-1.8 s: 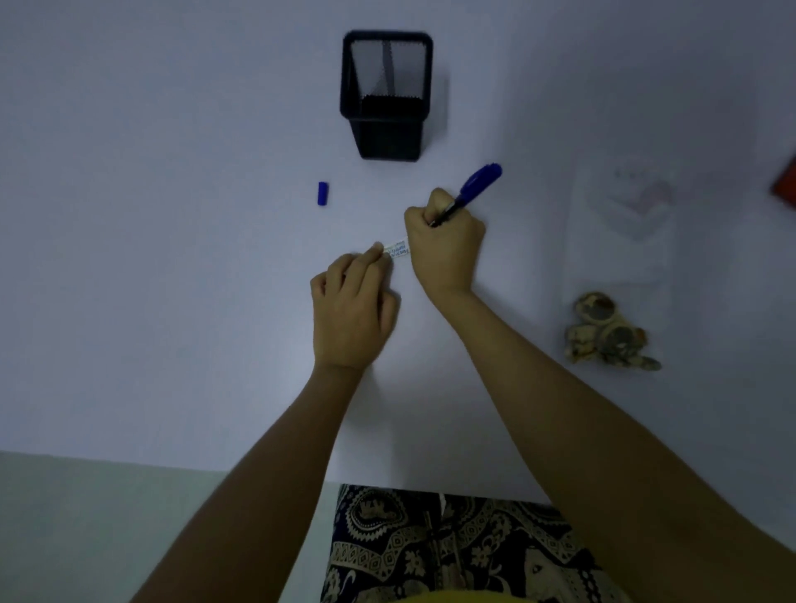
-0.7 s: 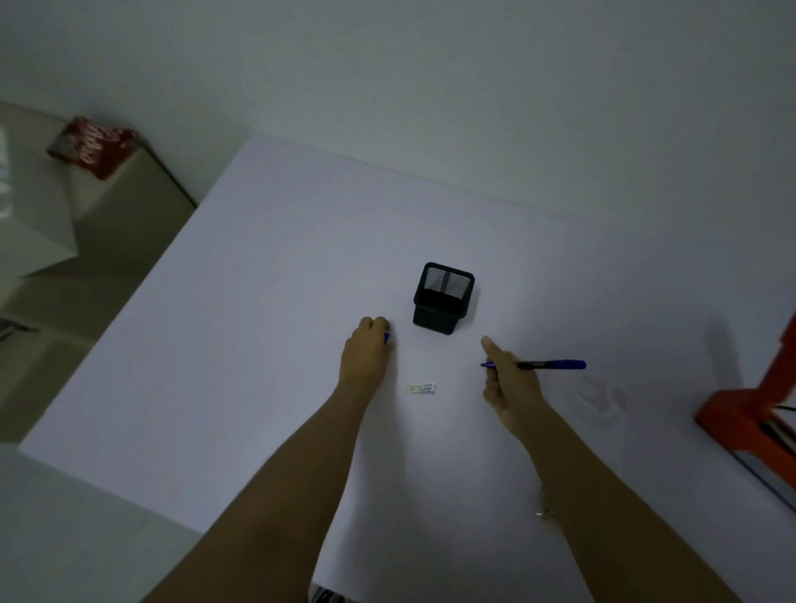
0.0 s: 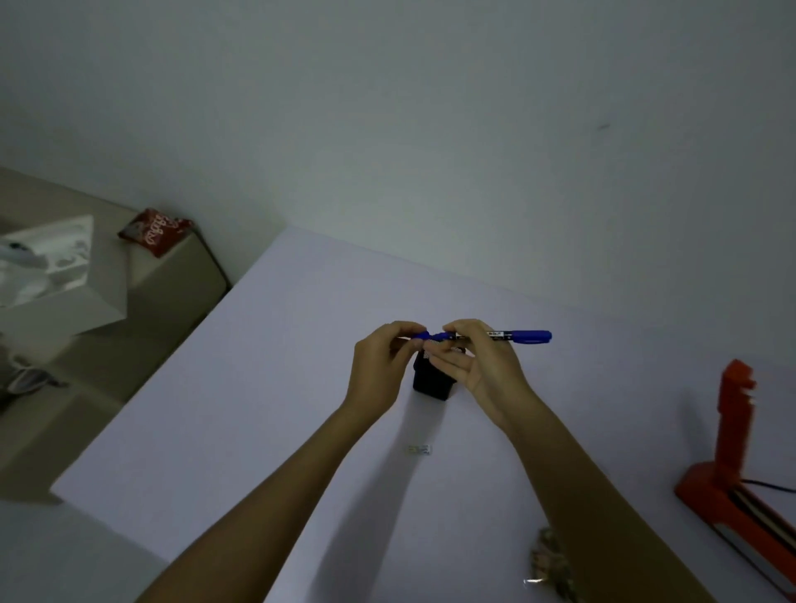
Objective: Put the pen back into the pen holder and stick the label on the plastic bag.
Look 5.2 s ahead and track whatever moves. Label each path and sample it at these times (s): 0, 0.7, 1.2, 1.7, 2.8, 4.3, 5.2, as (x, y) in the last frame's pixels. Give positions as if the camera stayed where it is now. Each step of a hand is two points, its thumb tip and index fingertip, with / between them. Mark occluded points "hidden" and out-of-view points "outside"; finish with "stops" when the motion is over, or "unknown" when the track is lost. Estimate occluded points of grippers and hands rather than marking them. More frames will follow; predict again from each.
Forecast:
blue marker pen: (493, 336) (488, 309) (484, 311) (445, 348) (448, 375) stops
small blue pen cap: (420, 336) (472, 348) (467, 346) hidden hidden hidden hidden
small white label: (419, 449) (419, 449) (419, 449) (419, 449) (420, 446) (459, 333) (395, 378)
left hand: (415, 340)/(422, 330) (477, 366)/(468, 332) (473, 360)/(457, 343) (405, 394)/(400, 362) (410, 443)/(408, 422) (466, 348)/(469, 335) (428, 348)/(436, 331)
right hand: (451, 330)/(445, 331) (463, 299)/(448, 331) (468, 302)/(463, 343) (445, 365)/(452, 379) (451, 482)/(435, 440) (476, 329)/(462, 335) (445, 338)/(432, 329)

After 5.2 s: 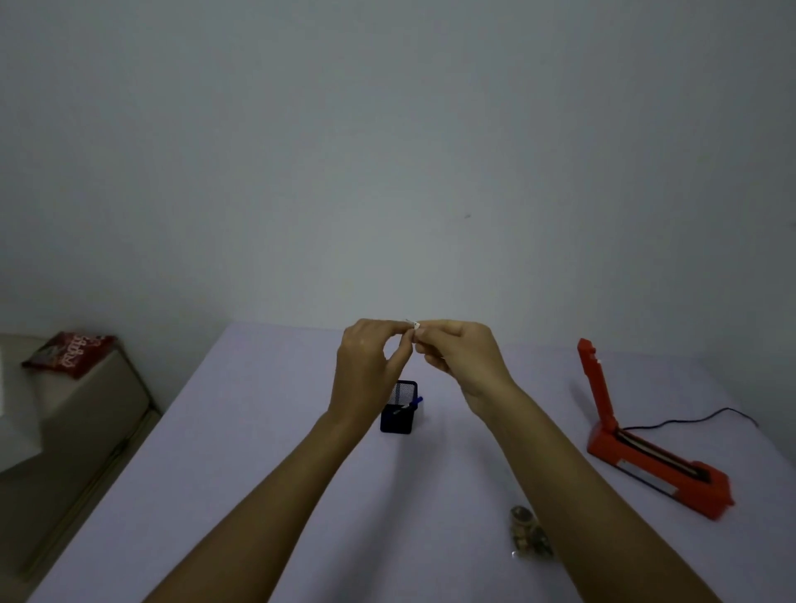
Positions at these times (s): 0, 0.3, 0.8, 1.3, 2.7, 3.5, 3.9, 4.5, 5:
small white label: (414, 326) (415, 325) (420, 319) (387, 317) hidden (531, 464) (529, 477) (523, 480) (522, 479)
white label backing strip: hidden hidden hidden (432, 350) (432, 513) stops
left hand: (414, 332)/(412, 329) (411, 328)/(412, 327) (414, 313)/(415, 315) (375, 312)/(381, 312) (513, 389)/(519, 387) (515, 457)/(516, 462) (515, 472)/(513, 479) (511, 472)/(508, 478) (510, 475)/(509, 478)
right hand: (419, 331)/(411, 327) (420, 327)/(415, 322) (427, 319)/(424, 316) (447, 359)/(440, 358) (525, 390)/(511, 394) (542, 466)/(535, 471) (534, 479)/(539, 491) (527, 479)/(535, 487) (524, 477)/(539, 491)

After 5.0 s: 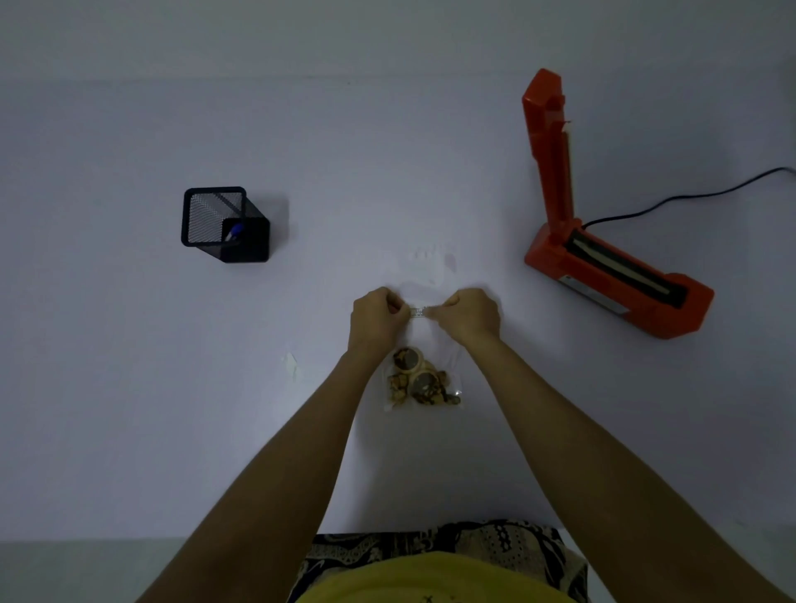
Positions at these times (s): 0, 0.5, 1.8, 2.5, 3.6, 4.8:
small white label: (418, 311) (422, 311) (418, 314) (391, 176) stops
clear plastic bag with brown pieces: (423, 347) (423, 347) (423, 347) (421, 348) (393, 203) (395, 202)
left hand: (402, 306)/(402, 310) (415, 300)/(395, 301) (407, 312)/(392, 307) (388, 333)/(387, 323) (363, 208)/(359, 183) (480, 212)/(450, 163)
right hand: (422, 308)/(441, 321) (430, 310)/(445, 319) (428, 315)/(446, 320) (447, 325)/(444, 321) (416, 209)/(418, 182) (641, 351)/(695, 292)

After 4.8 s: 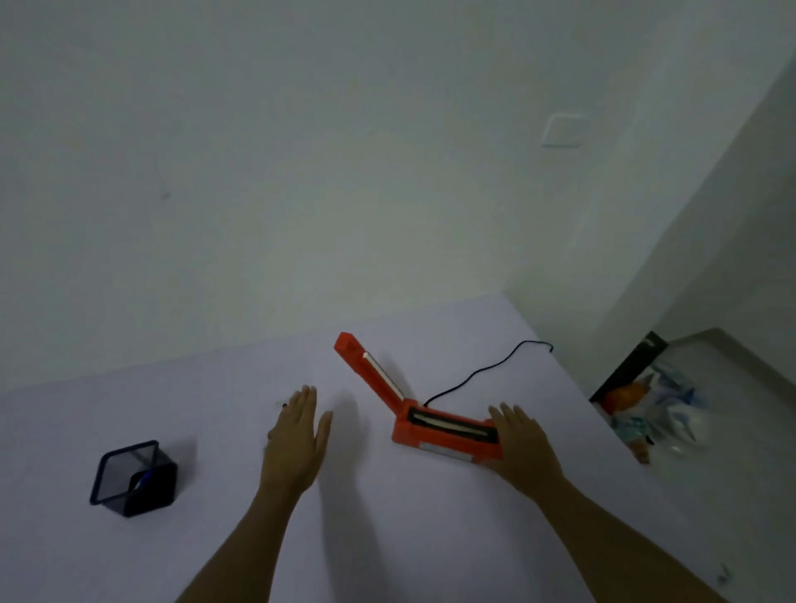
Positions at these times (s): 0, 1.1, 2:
red heat sealer: (446, 431) (455, 416) (419, 352)
left hand: (326, 412)/(306, 388) (438, 445)/(440, 390) (407, 375)/(399, 335)
right hand: (480, 484)/(496, 429) (501, 440)/(489, 409) (459, 362)/(454, 331)

